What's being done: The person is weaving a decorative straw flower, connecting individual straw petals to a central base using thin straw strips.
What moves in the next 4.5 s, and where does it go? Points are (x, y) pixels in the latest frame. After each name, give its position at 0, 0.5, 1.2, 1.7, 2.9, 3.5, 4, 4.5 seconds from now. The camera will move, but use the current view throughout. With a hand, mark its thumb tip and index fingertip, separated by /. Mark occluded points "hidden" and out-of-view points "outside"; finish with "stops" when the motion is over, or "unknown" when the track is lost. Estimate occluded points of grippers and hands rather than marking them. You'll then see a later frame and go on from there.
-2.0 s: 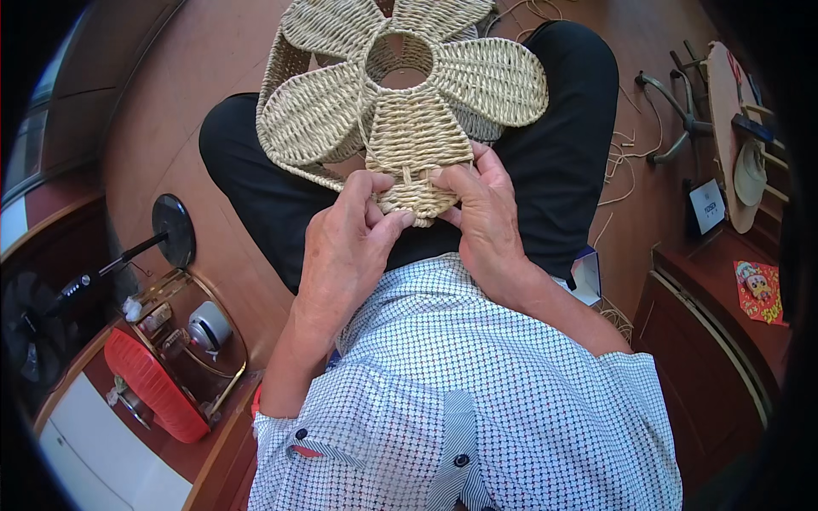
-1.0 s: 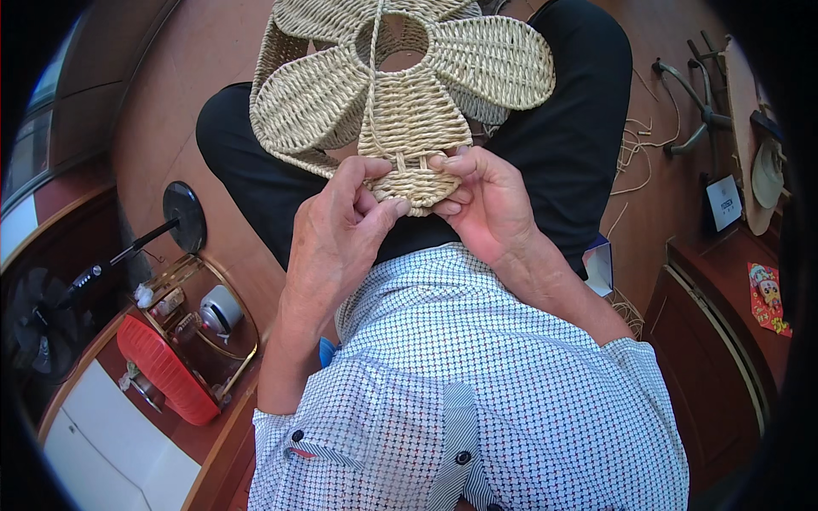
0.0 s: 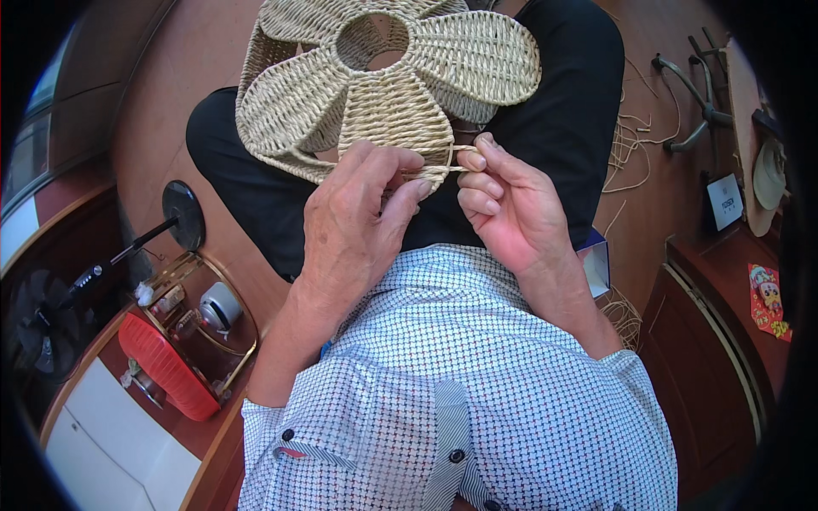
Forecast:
short twisted straw strip: (465, 149) (533, 121) (401, 148) (412, 131) (381, 140) (403, 118) (469, 154) (385, 168)
left hand: (417, 187)/(411, 167) (462, 175)/(456, 158) (394, 147)/(389, 142) (420, 165)/(407, 156) (404, 157)/(398, 149) (386, 148)/(388, 140) (384, 170)/(378, 160) (375, 168)/(366, 168)
right hand: (489, 140)/(489, 142) (578, 143)/(571, 133) (439, 158)/(448, 131) (446, 158)/(454, 128) (438, 157)/(444, 132) (435, 158)/(419, 153) (433, 159)/(415, 155) (430, 158)/(416, 144)

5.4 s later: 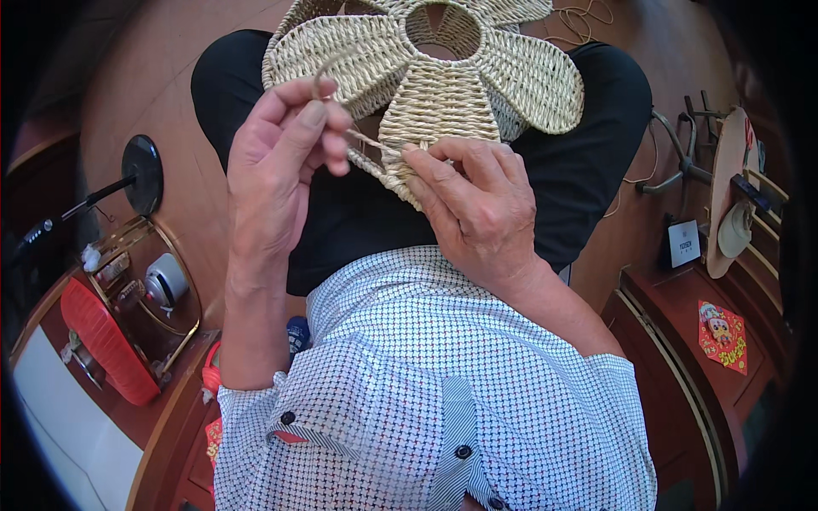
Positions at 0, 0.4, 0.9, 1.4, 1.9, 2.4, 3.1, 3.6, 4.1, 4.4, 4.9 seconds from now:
short twisted straw strip: (332, 112) (417, 84) (381, 144) (388, 147) (381, 135) (411, 127) (452, 118) (426, 153) (419, 144) (400, 151) (328, 163)
left hand: (315, 100)/(329, 81) (396, 97)/(410, 91) (382, 142)/(373, 118) (378, 141)/(372, 134) (352, 137)/(331, 141) (368, 120)/(356, 103) (371, 163)/(391, 139) (363, 151)/(387, 128) (373, 155)/(386, 107) (375, 143)/(403, 80) (321, 140)/(350, 131)
right hand: (424, 185)/(416, 153) (400, 206)/(407, 152) (395, 195)/(406, 156) (478, 167)/(494, 143) (489, 171)/(504, 154) (383, 162)/(382, 126) (418, 131)/(429, 124) (422, 154)/(426, 143) (420, 156)/(422, 149) (417, 156)/(420, 145) (479, 152)/(494, 140)

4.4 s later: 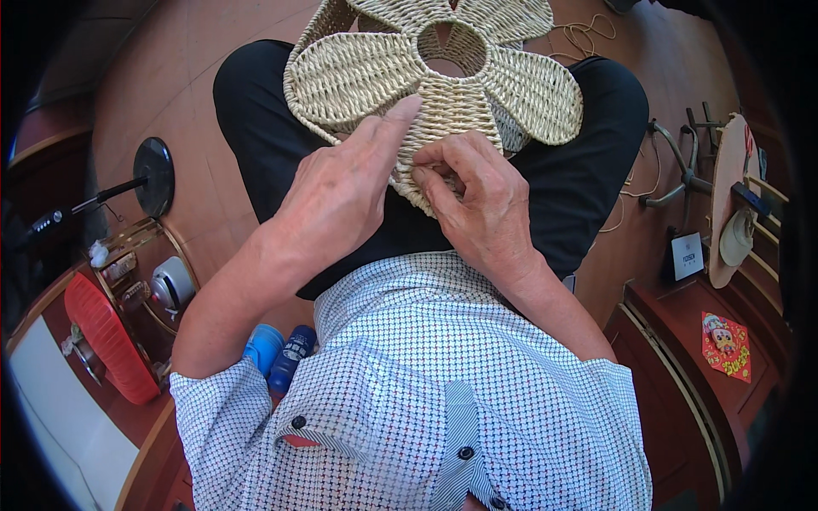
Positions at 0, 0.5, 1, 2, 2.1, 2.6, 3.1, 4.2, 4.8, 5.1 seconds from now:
short twisted straw strip: (412, 169) (342, 178) (392, 123) (418, 162) (424, 163) (462, 174) (468, 162) (489, 182) (481, 193) (482, 189)
left hand: (388, 160)/(416, 101) (339, 156)/(365, 148) (397, 135)/(406, 138) (408, 162)/(413, 146) (413, 162)/(421, 145) (442, 164)/(440, 152) (431, 158)/(446, 143) (453, 193)/(467, 172) (463, 191)/(463, 178) (468, 193)/(470, 179)
right hand: (428, 174)/(431, 164) (487, 170)/(501, 159) (473, 164)/(458, 138) (451, 175)/(444, 145) (450, 175)/(444, 144) (450, 179)/(446, 142) (451, 182)/(448, 141) (496, 185)/(480, 155) (486, 186)/(473, 164) (478, 188)/(469, 169)

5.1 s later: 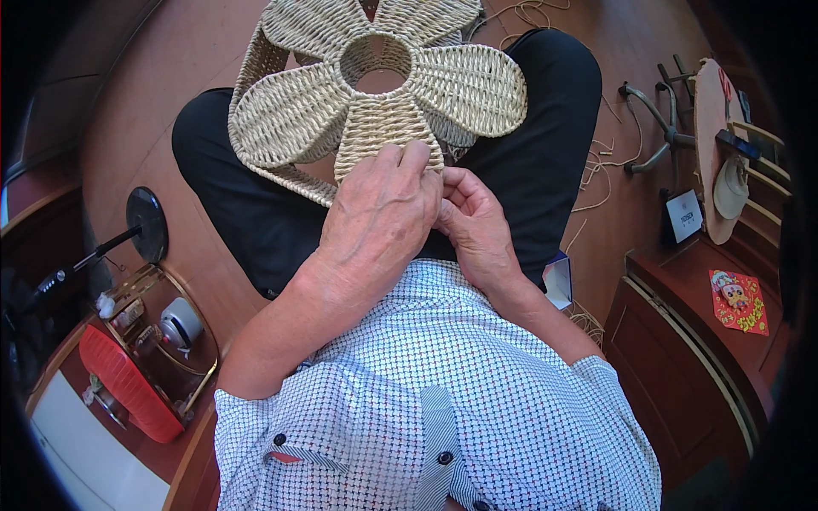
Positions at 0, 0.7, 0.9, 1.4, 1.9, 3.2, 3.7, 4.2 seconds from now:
woven straw flower basket: (376, 97) (374, 93) (376, 92) (381, 103) (366, 86) (396, 83) (376, 104) (386, 106)
short twisted straw strip: (442, 192) (442, 181) (436, 179) (448, 185) hidden hidden (455, 207) (455, 207)
left hand: (420, 201)/(420, 187) (358, 161)/(365, 143) (337, 166)/(335, 145) (348, 192)/(347, 157) (341, 191)/(330, 154) (321, 191)/(308, 154) (258, 185)/(243, 146) (228, 228)/(228, 220)
right hand: (433, 193)/(424, 175) (445, 180)/(439, 175) (453, 178)/(442, 173) (449, 187)/(454, 183) (433, 186)/(442, 181) (445, 198)/(458, 163) (517, 441)/(536, 432) (424, 229)/(429, 225)

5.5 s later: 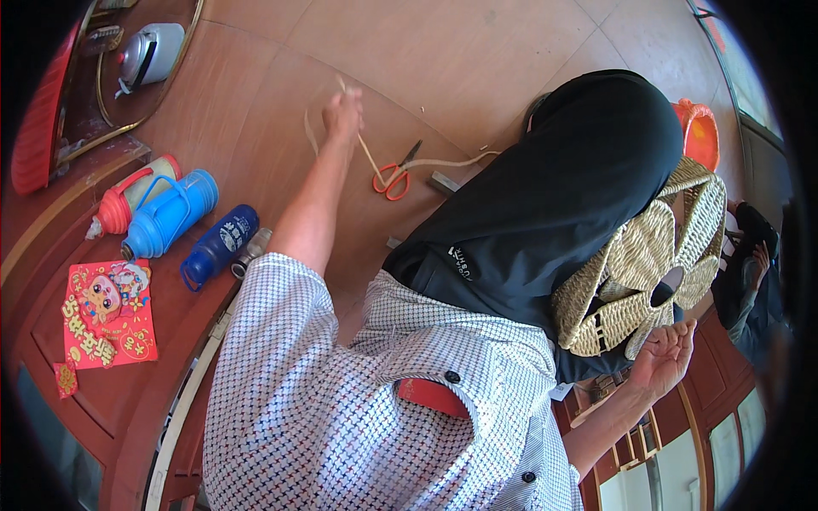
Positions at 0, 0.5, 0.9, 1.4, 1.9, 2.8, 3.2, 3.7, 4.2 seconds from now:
long twisted straw strip: (371, 158) (587, 319) (578, 291) (570, 268) (616, 364) (591, 343) (599, 333) stops
left hand: (353, 92)/(361, 95) (601, 334)/(604, 321) (589, 246)/(565, 246) (620, 201)/(580, 199) (620, 326)/(606, 317) (615, 307)/(598, 297) (613, 310)/(595, 298) (608, 306)/(593, 296) (605, 306)/(590, 295)
right hand: (690, 334)/(692, 321) (669, 349)/(649, 327) (648, 378)/(645, 374) (609, 382)/(606, 378) (621, 374)/(628, 366) (582, 351)/(584, 343) (588, 331)/(593, 314) stops

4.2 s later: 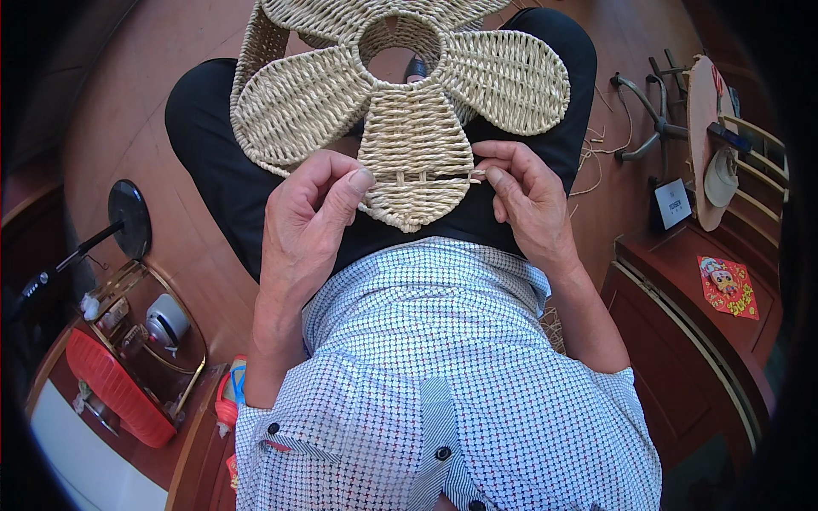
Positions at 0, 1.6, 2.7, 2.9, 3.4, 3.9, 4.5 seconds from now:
long twisted straw strip: (450, 174) (483, 178) (441, 173) (442, 172) (436, 172) (420, 176) (418, 180)
left hand: (367, 174)/(366, 181) (368, 176)/(367, 186) (362, 173)/(361, 179) (366, 176)/(361, 174) (362, 178)/(347, 141) (358, 184)/(348, 147) (396, 190)/(395, 179)
right hand: (494, 168)/(478, 150) (524, 182)/(520, 171) (483, 169)/(470, 149) (489, 174)/(468, 149) (458, 172)/(446, 147) (433, 178)/(429, 139) (433, 177)/(418, 147)

